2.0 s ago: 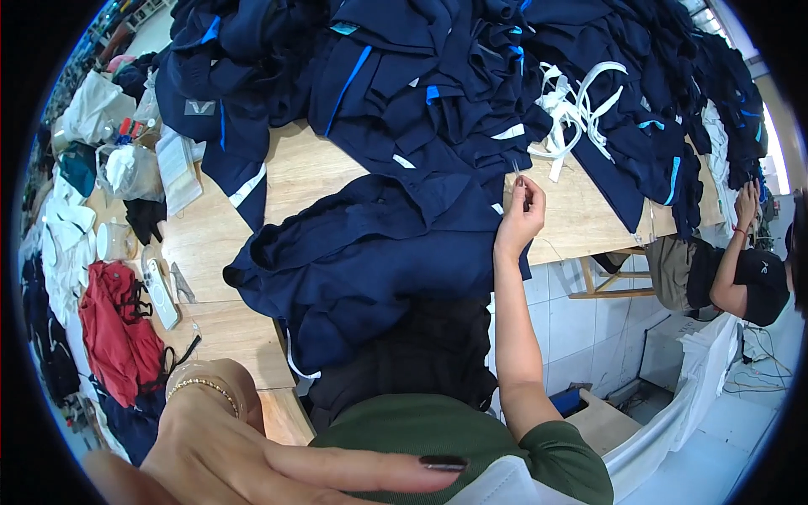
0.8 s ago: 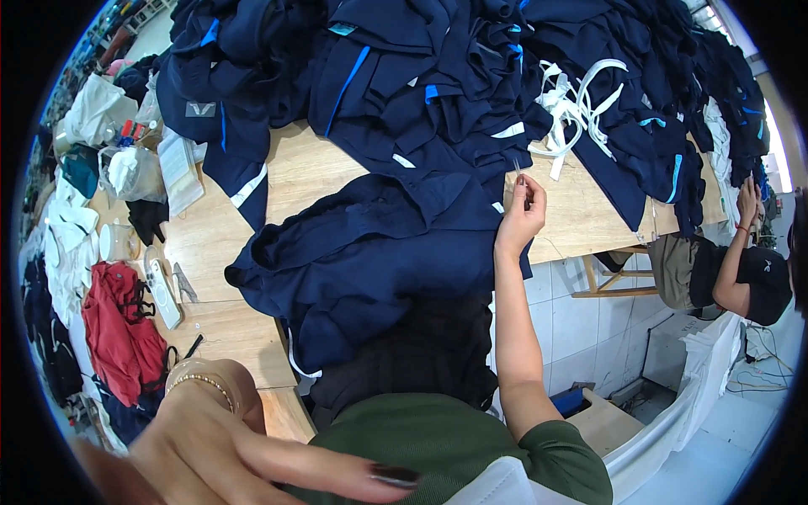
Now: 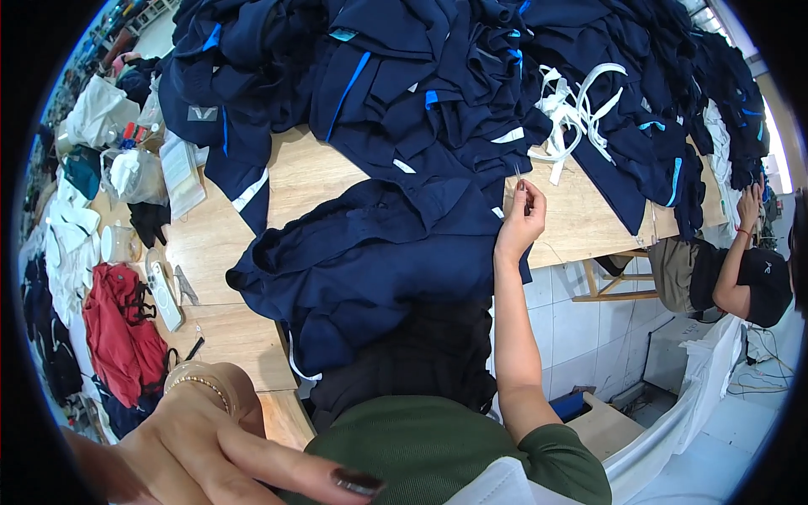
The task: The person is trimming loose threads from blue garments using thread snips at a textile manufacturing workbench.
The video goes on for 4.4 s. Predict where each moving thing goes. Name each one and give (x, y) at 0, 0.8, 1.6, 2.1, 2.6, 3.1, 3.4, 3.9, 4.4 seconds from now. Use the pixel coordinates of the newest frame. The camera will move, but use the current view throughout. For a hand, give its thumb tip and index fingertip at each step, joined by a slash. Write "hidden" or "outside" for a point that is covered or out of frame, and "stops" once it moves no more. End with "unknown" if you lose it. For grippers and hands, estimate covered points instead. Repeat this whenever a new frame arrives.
navy blue pants: (376, 261) (376, 261) (376, 261) (376, 261) (376, 261) (376, 261) (360, 260) stops
red-handled thread snips: (521, 183) (521, 184) (525, 185) (524, 185) (521, 182) (555, 187) (417, 193) (425, 211) (425, 209)
right hand: (519, 187)/(519, 183) (521, 188)/(522, 183) (524, 189)/(525, 184) (524, 188)/(525, 184) (524, 189)/(524, 184) (541, 185)/(531, 181) (410, 203)/(399, 210) (412, 217)/(404, 224) (414, 216)/(405, 224)

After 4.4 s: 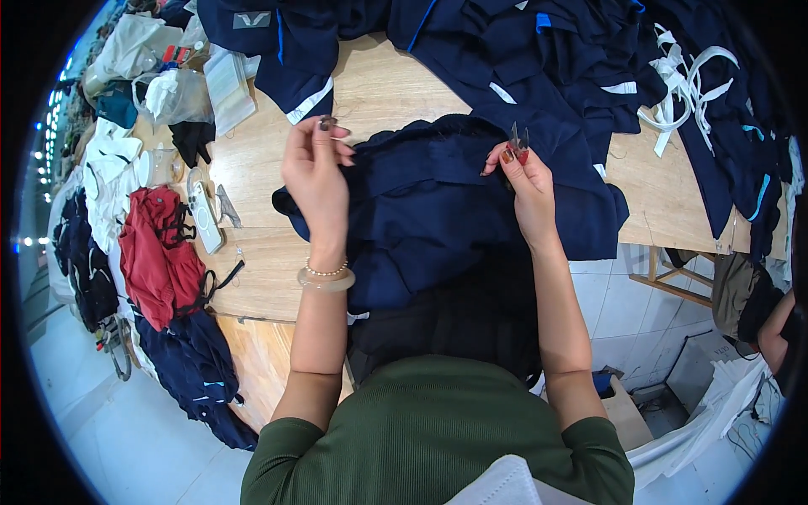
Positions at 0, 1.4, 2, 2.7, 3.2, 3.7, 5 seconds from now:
red-handled thread snips: (519, 146) (503, 136) (473, 123) (477, 127) (527, 110) (508, 136) (484, 145)
left hand: (327, 125)/(333, 115) (428, 123)/(428, 127) (432, 117)/(431, 120) (434, 114)/(431, 120) (377, 115)/(381, 100) (428, 156)/(408, 130) (449, 188)/(444, 146)
right hand: (505, 152)/(492, 159) (503, 144)/(512, 127) (477, 128)/(483, 116) (479, 134)/(488, 122) (527, 122)/(532, 110) (503, 149)/(514, 126) (486, 161)/(490, 135)

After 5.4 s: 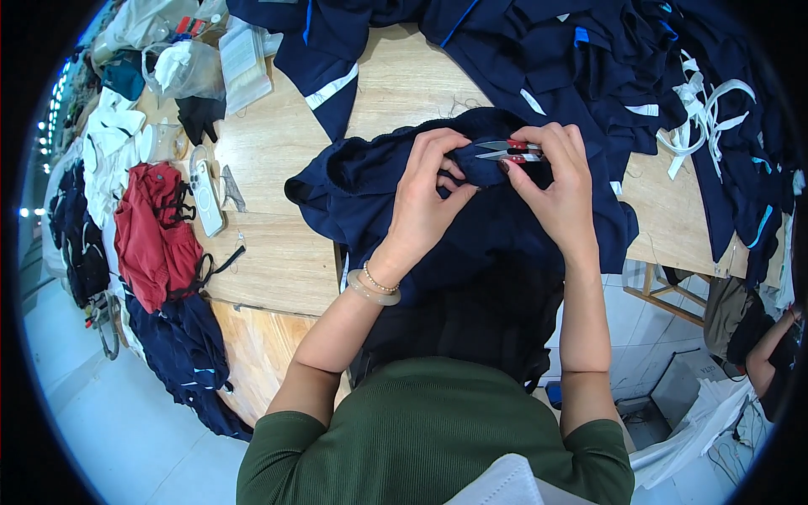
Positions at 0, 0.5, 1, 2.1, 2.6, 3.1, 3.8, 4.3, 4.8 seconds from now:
red-handled thread snips: (513, 150) (510, 149) (510, 150) (514, 130) (576, 104) (522, 144) (507, 127) (545, 128) (514, 128)
left hand: (468, 191)/(470, 148) (469, 191)/(471, 147) (469, 192)/(473, 146) (464, 164)/(469, 127) (462, 133)/(460, 130) (466, 133)/(470, 125) (467, 142)/(469, 128) (459, 118)/(463, 114) (457, 111)/(463, 107)
right hand: (510, 165)/(519, 141) (509, 165)/(518, 141) (511, 163)/(517, 141) (506, 145)/(515, 118) (575, 116)/(580, 98) (493, 151)/(496, 129) (479, 132)/(476, 119) (545, 129)/(554, 128) (512, 137)/(528, 122)

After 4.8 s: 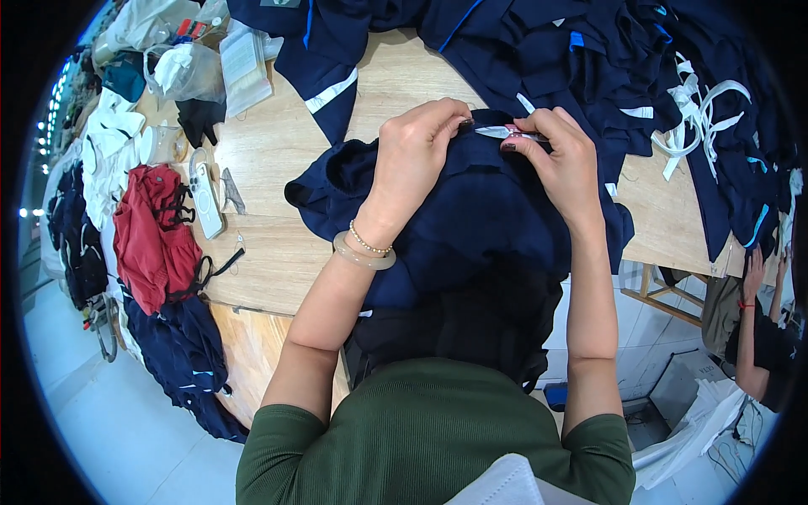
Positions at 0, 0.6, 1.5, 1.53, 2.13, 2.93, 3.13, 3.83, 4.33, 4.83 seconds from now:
red-handled thread snips: (510, 131) (504, 132) (526, 118) (531, 118) (547, 137) (510, 110) (530, 114) (498, 138) (494, 140) (524, 125)
left hand: (454, 116)/(461, 111) (460, 119)/(463, 111) (427, 95)/(435, 85) (424, 96)/(432, 85) (451, 116)/(455, 117) (455, 134)/(453, 131) (446, 126)/(446, 125) (450, 120)/(451, 119) (450, 120)/(449, 121) (396, 87)/(406, 75)
right hand: (509, 141)/(524, 126) (503, 141)/(518, 128) (523, 127)/(534, 119) (526, 126)/(538, 118) (522, 136)/(527, 127) (491, 115)/(494, 110) (527, 121)/(536, 118) (498, 144)/(513, 135) (493, 147)/(511, 137) (524, 131)/(538, 127)

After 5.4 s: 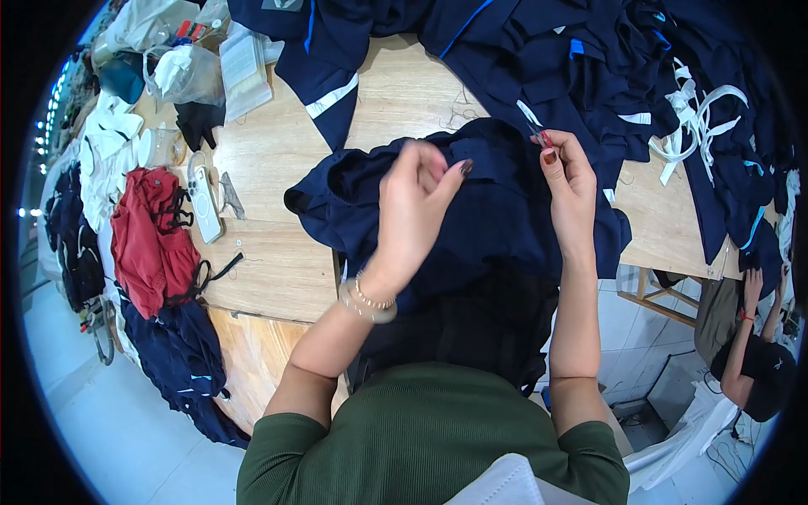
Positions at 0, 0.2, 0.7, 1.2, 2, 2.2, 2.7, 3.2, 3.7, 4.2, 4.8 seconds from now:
navy blue pants: (462, 212) (462, 212) (470, 215) (482, 222) (481, 220) (482, 219) (483, 219) (480, 218) (481, 219) (482, 214) (446, 223)
red-handled thread snips: (543, 139) (545, 152) (539, 174) (556, 162) (519, 193) (523, 194) (546, 175) (567, 154) (530, 164) (590, 144) (567, 194)
left hand: (457, 171)/(443, 159) (477, 198)/(490, 201) (434, 169)/(441, 178) (458, 151)/(474, 155) (455, 146)/(474, 158) (455, 147)/(475, 152) (458, 145)/(478, 150) (454, 140)/(478, 148) (455, 141)/(480, 150) (442, 140)/(472, 149) (348, 205)/(340, 198)
right hand: (536, 148)/(539, 143) (514, 154)/(525, 140) (511, 168)/(511, 151) (519, 145)/(518, 144) (510, 204)/(510, 211) (512, 204)/(513, 212) (522, 183)/(526, 168) (537, 149)/(557, 133) (514, 173)/(546, 166) (583, 154)/(592, 149) (534, 178)/(558, 175)

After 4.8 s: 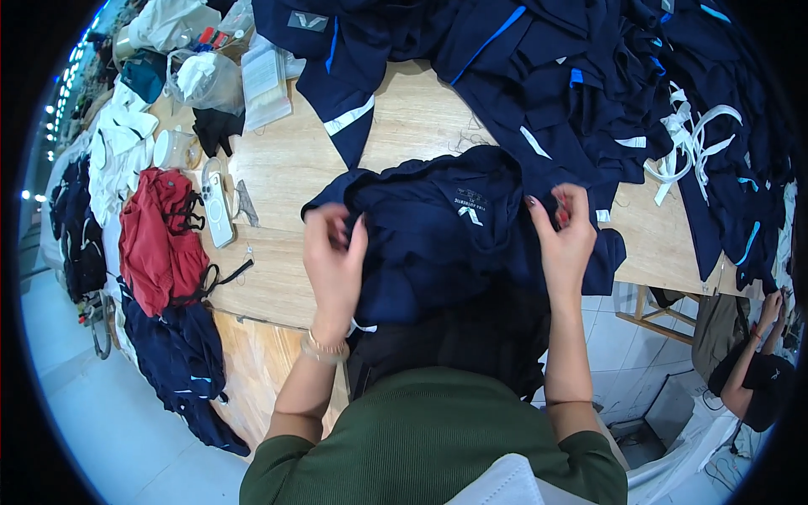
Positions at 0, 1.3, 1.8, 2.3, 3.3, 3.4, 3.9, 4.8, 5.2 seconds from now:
navy blue pants: (448, 240) (464, 228) (479, 229) (480, 229) (480, 229) (480, 229) (476, 227) stops
red-handled thread snips: (562, 213) (633, 159) (605, 165) (605, 162) (667, 213) (690, 255) (671, 239) (579, 172) (547, 186)
left hand: (357, 221)/(350, 213) (311, 150)/(324, 149) (411, 145)/(409, 132) (510, 158)/(516, 146) (486, 151)/(490, 128) (431, 139)/(434, 120) (491, 161)/(494, 145) (467, 153)/(468, 126) (482, 163)/(492, 136)
right hand: (531, 198)/(554, 196) (622, 169)/(612, 166) (589, 166)/(578, 166) (590, 164)/(582, 163) (640, 194)/(637, 187) (681, 233)/(679, 224) (668, 237)/(673, 224) (557, 165)/(558, 151) (528, 172)/(532, 169)

